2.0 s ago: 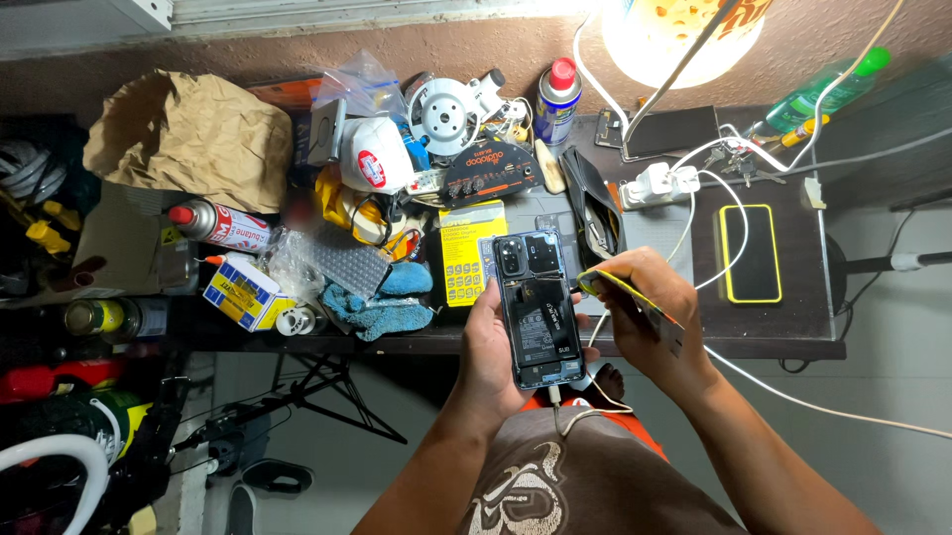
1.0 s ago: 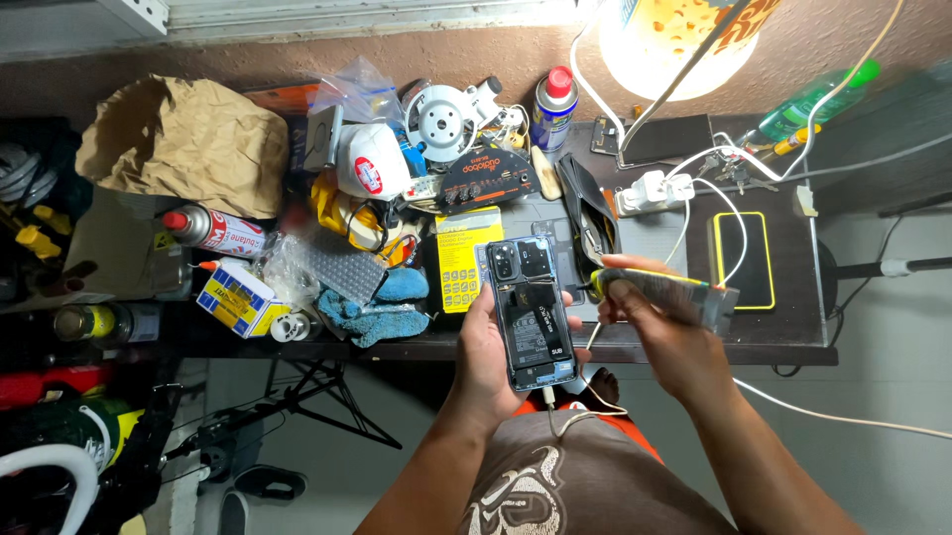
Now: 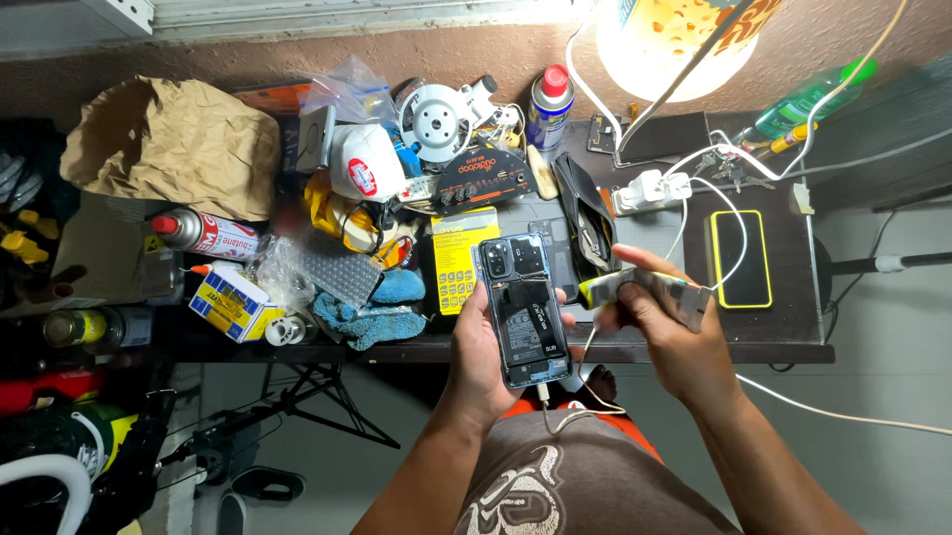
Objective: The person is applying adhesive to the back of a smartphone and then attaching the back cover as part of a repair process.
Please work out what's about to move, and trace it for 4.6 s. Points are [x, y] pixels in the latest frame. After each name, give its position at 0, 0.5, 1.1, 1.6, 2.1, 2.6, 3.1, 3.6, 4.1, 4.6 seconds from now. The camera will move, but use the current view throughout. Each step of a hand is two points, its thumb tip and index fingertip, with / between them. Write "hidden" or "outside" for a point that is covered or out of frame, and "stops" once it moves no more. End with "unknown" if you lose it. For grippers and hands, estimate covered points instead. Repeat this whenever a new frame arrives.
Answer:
adhesive tube with yellow neck: [649, 293] [666, 301] [648, 305] [652, 311] [658, 312] [648, 315] [645, 312] [642, 308] stops
left hand: [482, 281]/[545, 282] [487, 280]/[547, 284] [484, 281]/[548, 282] [493, 290]/[555, 291] [492, 286]/[554, 287] [495, 287]/[554, 286] stops
right hand: [625, 287]/[623, 248] [627, 285]/[631, 272] [611, 295]/[608, 270] [600, 305]/[603, 279] [604, 302]/[605, 284] [604, 299]/[598, 289] [603, 295]/[597, 287] [615, 294]/[598, 286] [618, 289]/[596, 291] [616, 295]/[591, 290]

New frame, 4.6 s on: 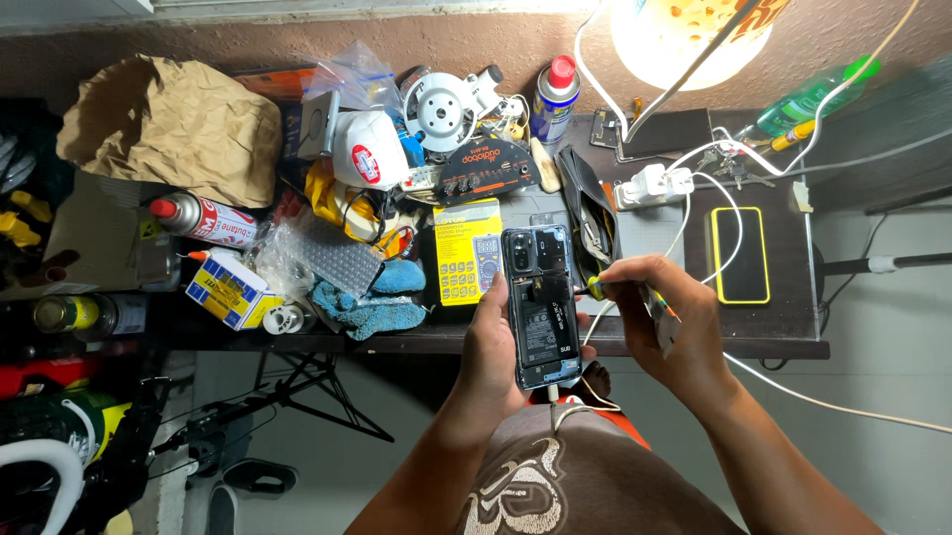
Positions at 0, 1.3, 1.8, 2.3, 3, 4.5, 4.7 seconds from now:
adhesive tube with yellow neck: [643, 299] [636, 301] [607, 318] [597, 330] [594, 331] [596, 326] [591, 336]
left hand: [506, 275]/[559, 283] [503, 273]/[546, 261] [505, 278]/[537, 265] [512, 282]/[540, 269] [512, 275]/[532, 267] [511, 278]/[538, 272] [515, 276]/[543, 268]
right hand: [623, 287]/[599, 281] [565, 298]/[564, 279] [572, 300]/[561, 289] [577, 312]/[561, 307] [574, 324]/[558, 308] [583, 319]/[561, 294] [578, 321]/[553, 308]

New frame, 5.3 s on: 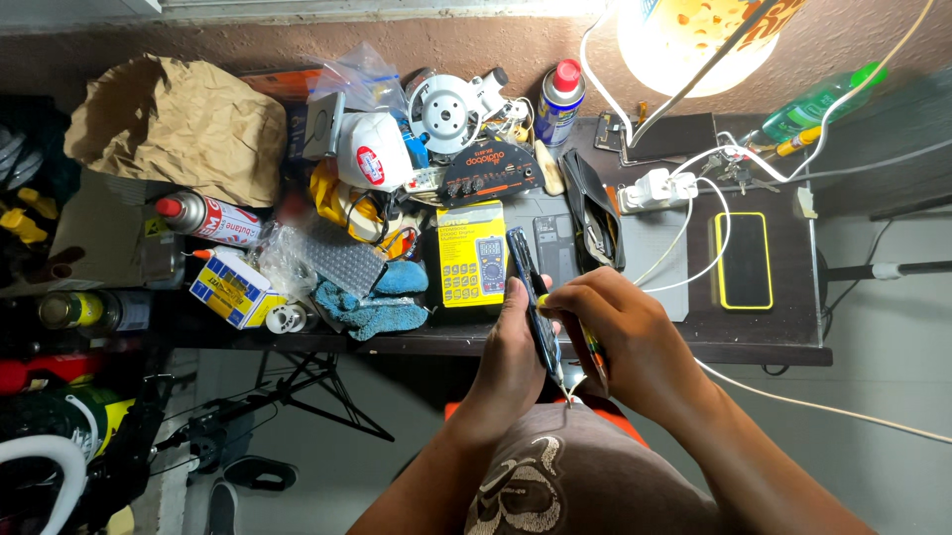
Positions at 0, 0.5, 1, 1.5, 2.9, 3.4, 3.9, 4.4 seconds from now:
smartphone: [534, 305] [534, 306] [508, 307] [467, 319] [462, 280] stops
adhesive tube with yellow neck: [582, 337] [589, 337] [685, 253] [551, 274] [509, 249] stops
blue phone back cover: [556, 247] [556, 247] [556, 247] [556, 247] [566, 258] [513, 271] [460, 269] [454, 275]
white charging cable: [577, 385] [579, 386] [590, 379] [580, 383] [545, 365] [595, 295] [579, 311] [577, 314]
left hand: [520, 276]/[544, 269] [515, 277]/[541, 270] [471, 289]/[521, 276] [432, 307]/[485, 289] [434, 262]/[489, 255] [418, 260]/[480, 239] [416, 261]/[468, 238] [416, 269]/[486, 252]
right hand: [559, 344]/[551, 304] [569, 323]/[547, 301] [667, 259]/[673, 228] [560, 270]/[563, 250] [598, 300]/[598, 260] [500, 323]/[548, 260] [468, 320]/[487, 262] [460, 330]/[472, 288]

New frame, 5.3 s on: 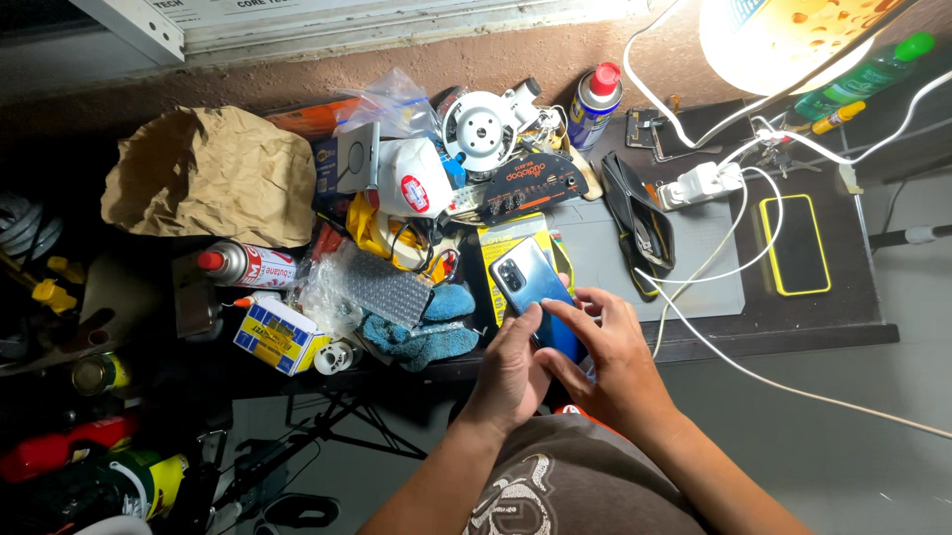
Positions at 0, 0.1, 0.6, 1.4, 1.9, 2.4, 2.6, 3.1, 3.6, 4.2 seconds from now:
smartphone: [538, 302] [539, 302] [540, 306] [565, 282] [574, 281] [582, 295] [579, 299] [586, 306] [597, 314] [595, 319]
blue phone back cover: [538, 300] [539, 300] [541, 306] [566, 282] [575, 280] [583, 295] [580, 298] [587, 305] [598, 313] [596, 318]
white charging cable: [662, 324] [661, 324] [614, 387] [628, 377] [628, 376] [635, 380] [630, 378] stops
left hand: [535, 298]/[552, 279] [537, 301]/[547, 282] [534, 299]/[538, 271] [572, 329]/[570, 321] [570, 317]/[572, 327] [570, 304]/[572, 317] [553, 307]/[557, 319] [571, 292]/[578, 304] [583, 295]/[582, 286] [567, 283]/[569, 277]
right hand: [542, 353]/[546, 302] [551, 343]/[549, 304] [596, 331]/[574, 333] [602, 319]/[592, 323] [599, 325]/[597, 330] [607, 307]/[594, 311] [609, 295]/[595, 301] [609, 279]/[592, 280] [623, 269]/[608, 265] [617, 275]/[604, 271]

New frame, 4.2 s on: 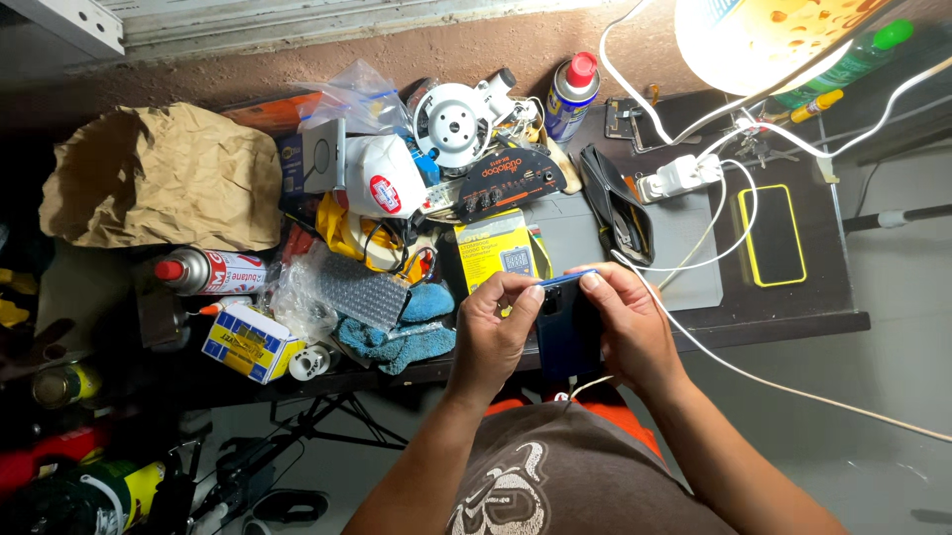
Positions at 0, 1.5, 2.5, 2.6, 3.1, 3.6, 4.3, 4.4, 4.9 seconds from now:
smartphone: [568, 324] [547, 317] [553, 285] [563, 279] [597, 267] [570, 281] [541, 281] [548, 276] [555, 297]
blue phone back cover: [568, 324] [547, 317] [553, 285] [563, 279] [597, 267] [570, 281] [541, 281] [548, 276] hidden
white charging cable: [598, 380] [607, 400] [634, 392] [645, 386] [651, 372] [640, 376] [598, 384] [595, 383] [679, 306]
left hand: [539, 289]/[541, 282] [520, 292]/[528, 295] [521, 276]/[531, 282] [530, 272]/[542, 278] [595, 310]/[604, 310] [582, 345]/[573, 319] [542, 349]/[535, 317] [550, 337]/[528, 298] [558, 301]/[570, 288]
right hand: [590, 277]/[578, 272] [570, 297]/[562, 314] [589, 319]/[581, 330] [602, 317]/[593, 324] [634, 299]/[615, 301] [614, 326]/[593, 314] [572, 330]/[558, 312] [576, 330]/[562, 311] [597, 341]/[589, 317]

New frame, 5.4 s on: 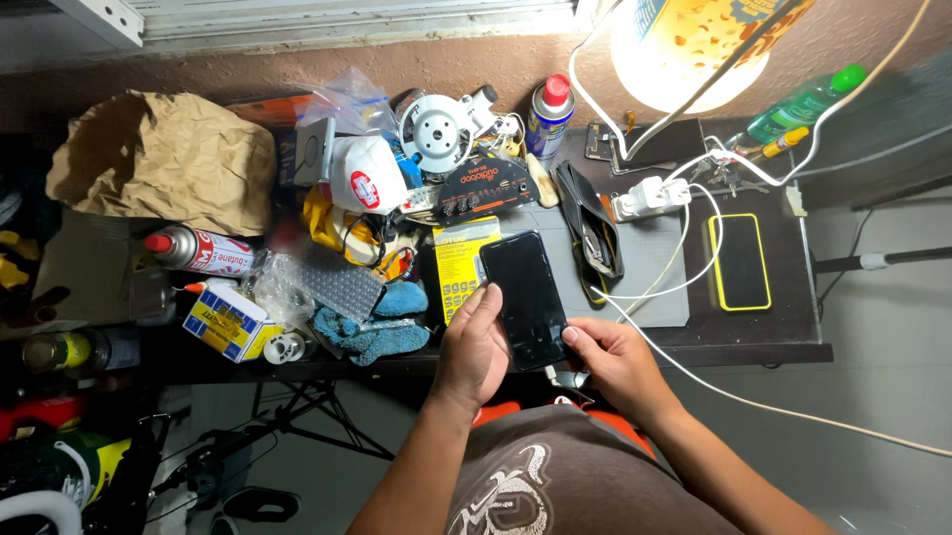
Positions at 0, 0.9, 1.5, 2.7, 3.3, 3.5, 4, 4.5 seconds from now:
smartphone: [527, 302] [528, 322] [531, 325] [539, 312] [525, 315] [520, 317] [532, 330] [534, 325]
white charging cable: [632, 308] [640, 303] [642, 293] [666, 259] [667, 261] [593, 361] [652, 281] [657, 272]
left hand: [490, 286]/[506, 274] [486, 278]/[497, 267] [498, 280]/[512, 267] [503, 280]/[522, 269] [482, 277]/[498, 265] [477, 278]/[490, 262] [502, 294]/[517, 284] [512, 287]/[522, 278]
right hand: [563, 333]/[548, 327] [557, 318]/[543, 320] [554, 283]/[538, 274] [567, 280]/[568, 268] [568, 277]/[568, 270] [580, 270]/[572, 309] [546, 297]/[541, 291] [552, 283]/[539, 280]

